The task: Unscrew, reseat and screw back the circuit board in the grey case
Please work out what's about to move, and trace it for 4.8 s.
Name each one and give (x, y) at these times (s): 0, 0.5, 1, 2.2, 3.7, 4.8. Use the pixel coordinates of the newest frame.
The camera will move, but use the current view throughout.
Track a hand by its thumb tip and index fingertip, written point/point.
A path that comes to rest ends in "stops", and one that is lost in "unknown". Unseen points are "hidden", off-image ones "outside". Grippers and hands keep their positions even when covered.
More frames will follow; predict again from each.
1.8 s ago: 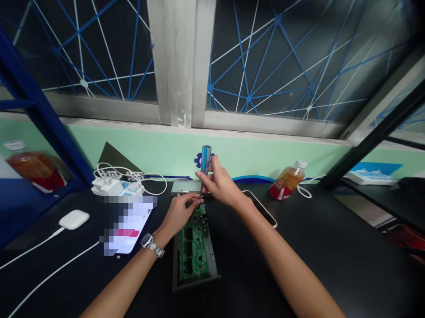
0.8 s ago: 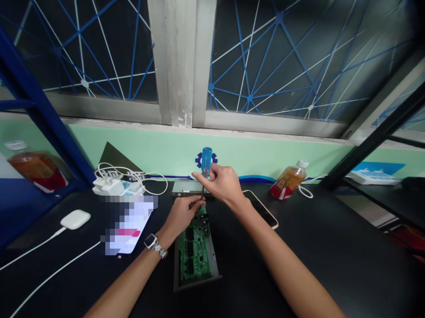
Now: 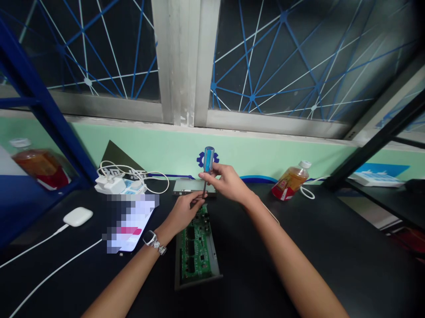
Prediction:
right hand: (201, 175)/(207, 180) (199, 187)/(207, 186) (203, 186)/(203, 187) (200, 192)/(196, 189) (204, 188)/(203, 188) (201, 194)/(197, 193)

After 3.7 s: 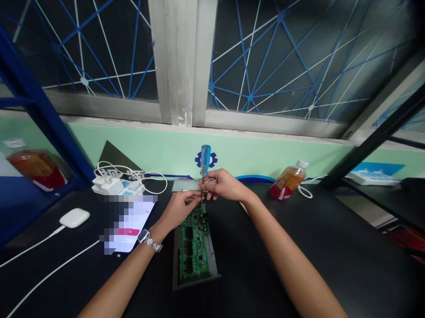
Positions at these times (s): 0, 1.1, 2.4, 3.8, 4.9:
blue-handled screwdriver: (204, 177) (203, 180) (233, 190) (235, 200) (236, 201)
left hand: (203, 199)/(206, 197) (205, 199)/(208, 201) (193, 211)/(196, 206) (194, 212)/(197, 215) (160, 215)/(161, 220)
right hand: (202, 188)/(201, 188) (198, 194)/(195, 193) (222, 194)/(228, 193) (225, 198)/(229, 202) (221, 201)/(226, 203)

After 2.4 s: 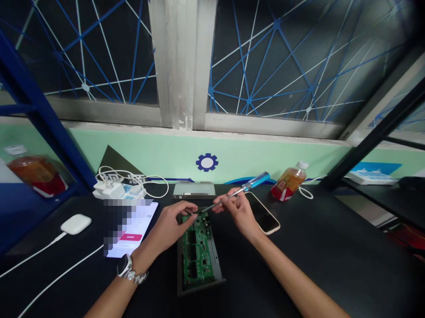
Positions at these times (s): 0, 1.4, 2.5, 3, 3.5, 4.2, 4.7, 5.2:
blue-handled screwdriver: (236, 193) (237, 202) (238, 203) (238, 197) (203, 180) (204, 183) (201, 183) (201, 182)
grey case with green circuit board: (199, 251) (199, 251) (199, 251) (202, 250) (219, 254) (218, 254) (214, 250) (213, 249)
small silver screw: (199, 212) (200, 214) hidden hidden (165, 222) stops
left hand: (195, 215)/(198, 210) (197, 215)/(200, 218) (162, 219)/(164, 224) (184, 217)/(193, 213) (194, 219)/(203, 215) (198, 225)/(203, 217) (198, 213)/(202, 208) (203, 204)/(208, 201)
right hand: (225, 197)/(231, 195) (227, 201)/(231, 205) (224, 204)/(229, 206) (222, 204)/(226, 205) (197, 194)/(202, 197) (199, 199)/(201, 201) (199, 198)/(196, 197) (195, 196)/(198, 189)

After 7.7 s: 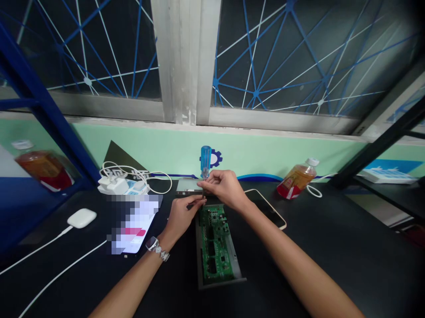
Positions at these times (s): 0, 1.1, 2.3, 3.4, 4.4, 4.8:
right hand: (199, 183)/(206, 187) (200, 188)/(202, 188) (202, 188)/(204, 189) (202, 190)/(199, 188) (200, 191)/(196, 189) (202, 190)/(204, 191)

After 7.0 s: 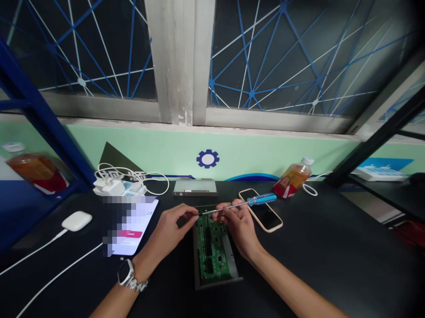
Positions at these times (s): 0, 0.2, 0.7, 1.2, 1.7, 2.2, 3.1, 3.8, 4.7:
blue-handled screwdriver: (240, 205) (241, 204) (240, 205) (248, 201) (255, 198) (266, 193) (209, 176) (208, 181) (207, 181)
grey case with green circuit board: (214, 246) (214, 246) (214, 246) (214, 246) (215, 246) (217, 241) (211, 255) stops
small silver screw: (201, 214) (196, 215) hidden hidden hidden (165, 220) stops
left hand: (197, 217)/(199, 216) (195, 217)/(196, 217) (187, 211)/(191, 211) (166, 218)/(168, 221) (181, 235)/(200, 218) (224, 269)/(226, 236) (200, 208)/(206, 209) (199, 209)/(207, 206) (206, 206)/(211, 203)
right hand: (227, 207)/(235, 206) (228, 207)/(236, 205) (230, 205)/(236, 205) (232, 203)/(242, 203) (240, 198)/(248, 199) (249, 193)/(259, 193) (204, 188)/(204, 192) (204, 194)/(203, 200) (200, 181)/(216, 187)

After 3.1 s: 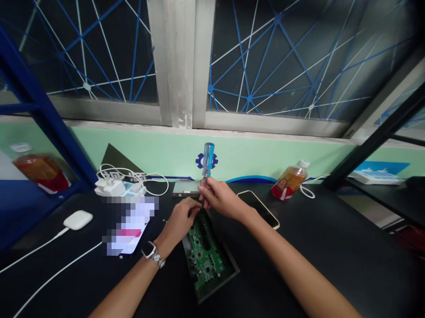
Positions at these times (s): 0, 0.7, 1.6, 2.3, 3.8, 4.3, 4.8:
left hand: (198, 208)/(204, 209) (197, 210)/(205, 207) (203, 206)/(209, 204) (204, 203)/(210, 199) (209, 202)/(211, 206) (206, 202)/(208, 200) (209, 202)/(212, 201)
right hand: (201, 188)/(202, 192) (201, 194)/(200, 200) (198, 181)/(213, 188) (200, 186)/(199, 186) (198, 190)/(200, 189) (201, 188)/(201, 192) (199, 192)/(201, 194)

